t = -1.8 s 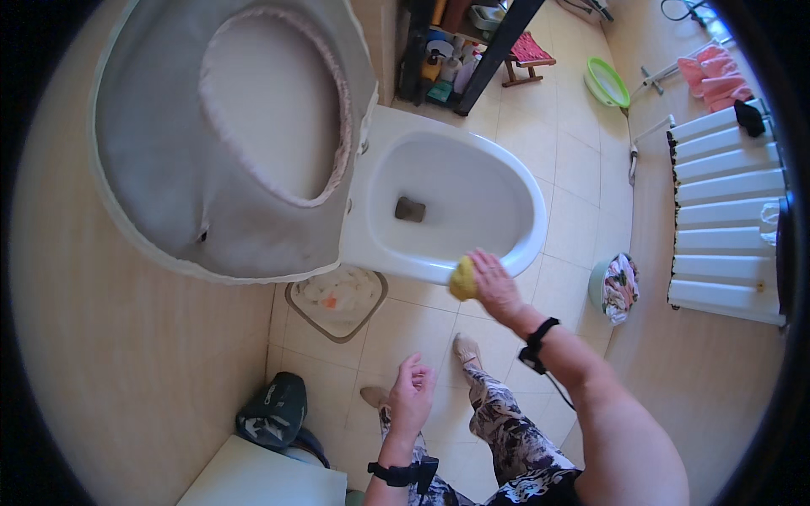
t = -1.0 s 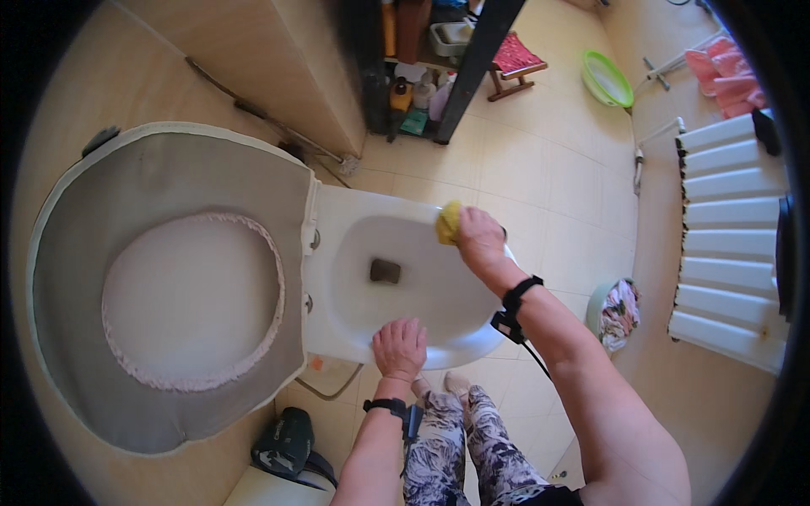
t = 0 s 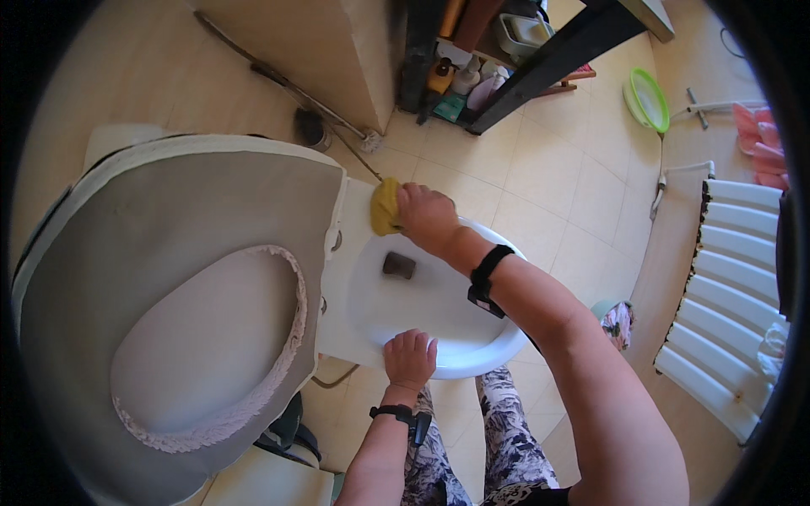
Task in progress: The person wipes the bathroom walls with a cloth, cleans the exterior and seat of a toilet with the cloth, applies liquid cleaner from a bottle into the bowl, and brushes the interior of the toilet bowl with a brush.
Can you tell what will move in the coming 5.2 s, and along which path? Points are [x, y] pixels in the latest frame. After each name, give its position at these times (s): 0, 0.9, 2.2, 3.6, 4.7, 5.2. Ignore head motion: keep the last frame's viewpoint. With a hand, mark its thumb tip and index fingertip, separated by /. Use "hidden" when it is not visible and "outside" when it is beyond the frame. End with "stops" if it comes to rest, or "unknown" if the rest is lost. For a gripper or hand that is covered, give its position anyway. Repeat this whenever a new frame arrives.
yellow cleaning cloth: [386, 206] [438, 211] [500, 237] [405, 371] [479, 360] [534, 286]
left hand: [434, 338]/[427, 333] [439, 337]/[432, 336] [436, 334]/[431, 334] [361, 363]/[361, 356] [364, 384]/[367, 378] [395, 390]/[396, 384]
right hand: [410, 205]/[407, 190] [452, 224]/[454, 208] [497, 246]/[504, 232] [382, 361]/[383, 362] [477, 368]/[471, 362] [530, 287]/[518, 288]

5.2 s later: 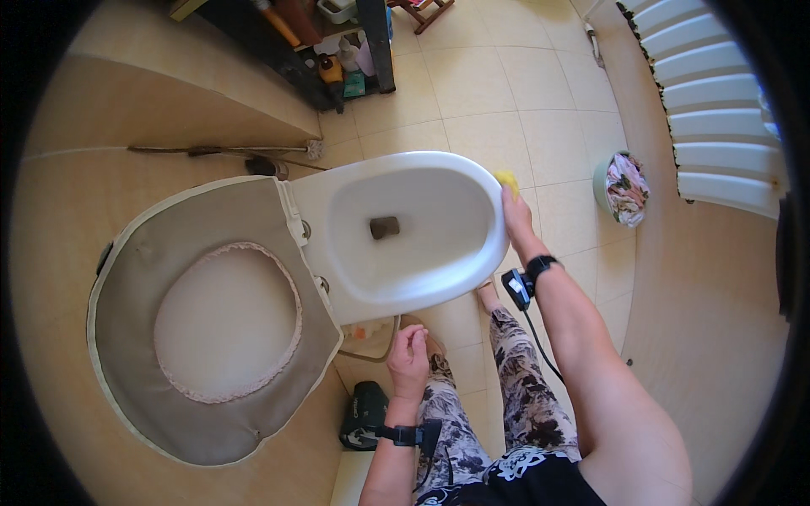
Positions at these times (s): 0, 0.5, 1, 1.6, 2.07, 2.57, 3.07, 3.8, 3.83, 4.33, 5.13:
yellow cleaning cloth: [506, 185] [439, 333] [498, 273] [554, 225] [375, 199] [339, 330] [306, 304] [144, 306] [126, 254] [212, 414] [483, 186]
toilet seat with fabric cover: [215, 321] [215, 321] [433, 188] [512, 262] stops
white toilet lid: [228, 323] [228, 323] [291, 297] [390, 229] [384, 236] stops
left hand: [416, 331]/[416, 325] [341, 390]/[337, 384] [352, 439]/[286, 431] [469, 315]/[441, 281] [409, 326]/[377, 310] [360, 342]/[338, 338] [365, 367]/[349, 358] [355, 408]/[341, 398] [354, 409]/[340, 400] [356, 408]/[344, 397] [405, 333]/[383, 313]
right hand: [500, 187]/[496, 195] [438, 306]/[429, 312] [503, 274]/[488, 250] [544, 218]/[539, 215] [381, 201]/[368, 185] [350, 335]/[346, 332] [301, 288]/[291, 275] [139, 306]/[133, 280] [125, 260]/[120, 233] [227, 406]/[207, 410] [481, 199]/[492, 165]

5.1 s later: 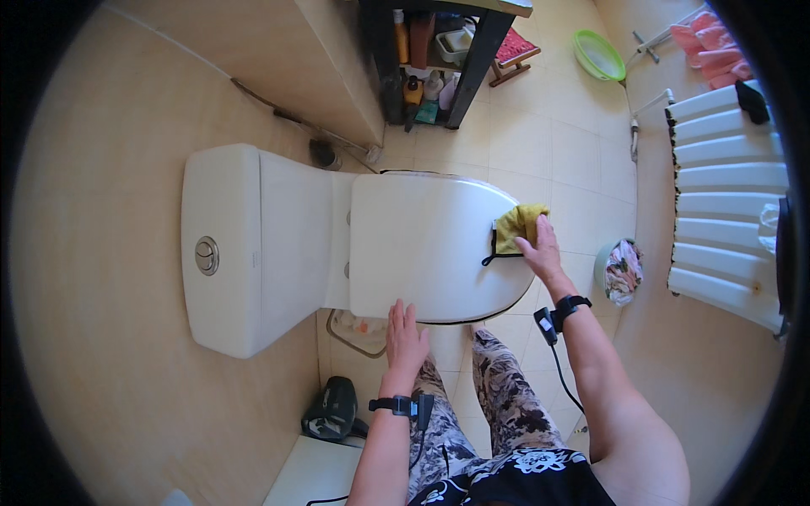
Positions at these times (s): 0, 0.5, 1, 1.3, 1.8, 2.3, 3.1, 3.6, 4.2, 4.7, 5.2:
yellow cleaning cloth: [516, 229] [432, 321] [388, 244] [510, 269] [527, 266] [543, 273] [509, 296] [505, 303] [456, 343] [469, 348] [492, 336]
toilet seat with fabric cover: [456, 321] [456, 321] [456, 321] [456, 321] [456, 321] [456, 321] [456, 321] [452, 252] [423, 261] [284, 258] [294, 261]
white toilet lid: [437, 247] [437, 247] [437, 247] [437, 247] [438, 249] [457, 252] [276, 252] [299, 264] stops
left hand: [421, 330]/[408, 307] [416, 339]/[404, 320] [405, 338]/[396, 319] [410, 329]/[400, 311] [460, 327]/[453, 303] [520, 339]/[508, 288] [238, 345]/[190, 336] [501, 321]/[499, 293] [456, 358]/[441, 323] [260, 357]/[205, 347] [421, 329]/[422, 300]
right hand: [512, 239]/[528, 215] [449, 319]/[432, 312] [403, 254]/[387, 244] [515, 281]/[507, 267] [535, 258]/[536, 248] [564, 274]/[564, 256] [528, 286]/[526, 280] [523, 285]/[518, 283] [502, 363]/[478, 320] [477, 366]/[471, 344] [518, 344]/[516, 326]

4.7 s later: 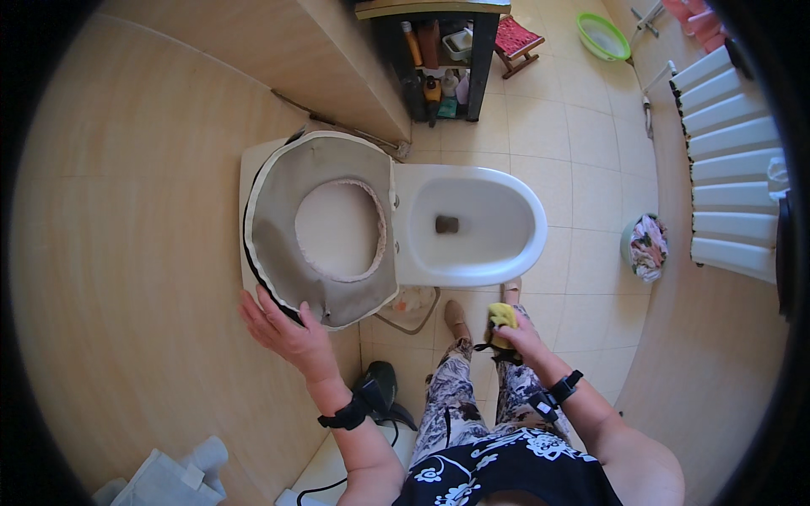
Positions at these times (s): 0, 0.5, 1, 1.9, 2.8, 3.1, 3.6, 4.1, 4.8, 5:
yellow cleaning cloth: [502, 326] [524, 315] [558, 261] [593, 167] [595, 39] [595, 39] [595, 39] [595, 39] hidden hidden
blue cleaner bottle: hidden hidden [477, 64] [477, 64] [477, 64] [477, 64] [477, 64] [477, 64] [470, 112] [476, 148]
left hand: [302, 301]/[258, 285] [432, 274]/[428, 246] [599, 226]/[596, 222] [636, 58]/[632, 62] [630, 52]/[624, 58] [596, 61]/[592, 66] [538, 65]/[534, 68] [510, 95]/[502, 95] [497, 103]/[477, 110] [485, 117]/[467, 125]
right hand: [496, 326]/[492, 307] [535, 306]/[534, 290] [645, 224]/[621, 216] [658, 112]/[652, 107] [639, 90]/[633, 93] [589, 59]/[584, 62] [506, 64]/[497, 54] [480, 72]/[471, 65] [500, 113]/[468, 106] [491, 142]/[463, 139]

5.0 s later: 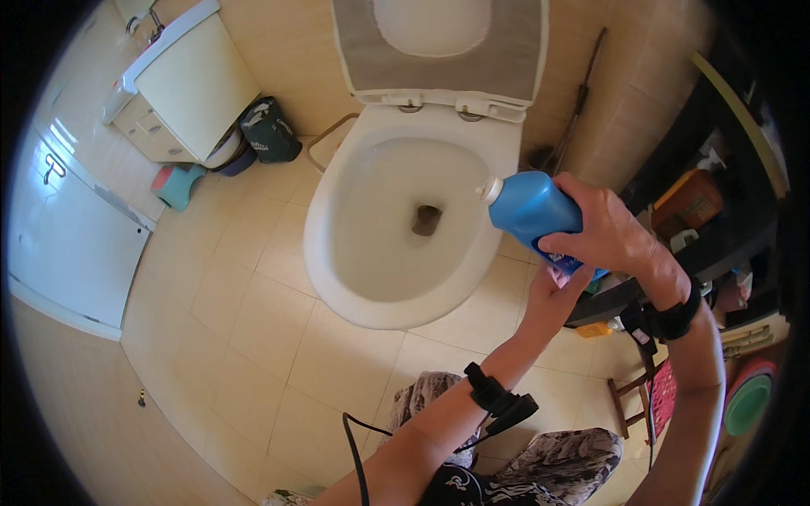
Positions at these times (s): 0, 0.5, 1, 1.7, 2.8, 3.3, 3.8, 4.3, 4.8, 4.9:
blue cleaner bottle: [542, 221] [513, 182] [599, 217] [610, 366] [623, 349] stops
left hand: [590, 264]/[576, 237] [570, 246]/[567, 240] [571, 257]/[566, 248] [614, 337]/[614, 329] [557, 273]/[555, 258] [529, 294]/[527, 278] [551, 238]/[532, 208] [551, 244]/[533, 215] [539, 261]/[523, 230] [539, 263]/[522, 234]
right hand: [553, 239]/[557, 190] [527, 189]/[491, 162] [589, 222]/[610, 185] [607, 370]/[625, 348] [562, 282]/[560, 281] [525, 203]/[528, 203] [550, 153]/[546, 154] [553, 132]/[556, 127] [567, 108]/[570, 108] [564, 104]/[566, 104]

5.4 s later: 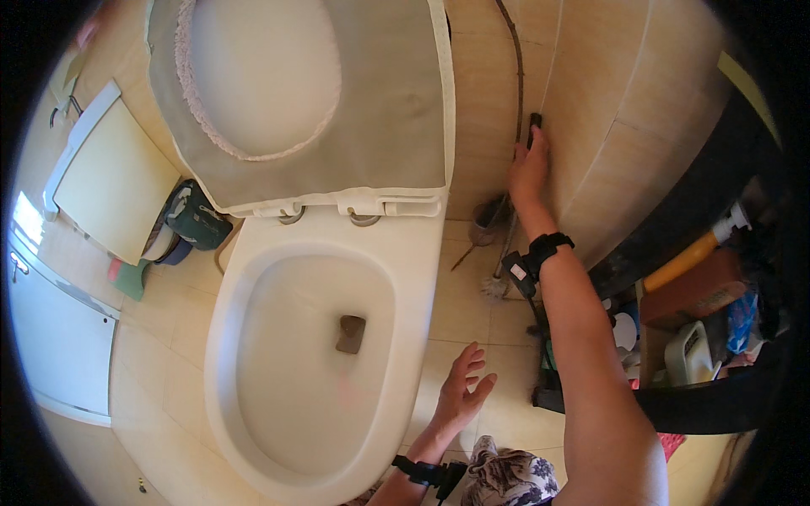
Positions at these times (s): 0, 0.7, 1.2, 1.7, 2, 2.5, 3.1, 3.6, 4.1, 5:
long-handled toilet brush: [516, 218] [516, 229] [524, 300] [564, 427] outside outside [356, 436] [369, 398] [318, 448] [257, 404]
left hand: [492, 374]/[472, 340] [506, 368]/[494, 333] [545, 415]/[535, 376] outside outside outside [204, 482]/[233, 459] [176, 455]/[200, 437] [74, 118]/[86, 128] [309, 6]/[337, 7]
right hand: [521, 145]/[532, 128] [498, 251]/[500, 242] [537, 304]/[540, 302] [596, 442]/[600, 424] unknown

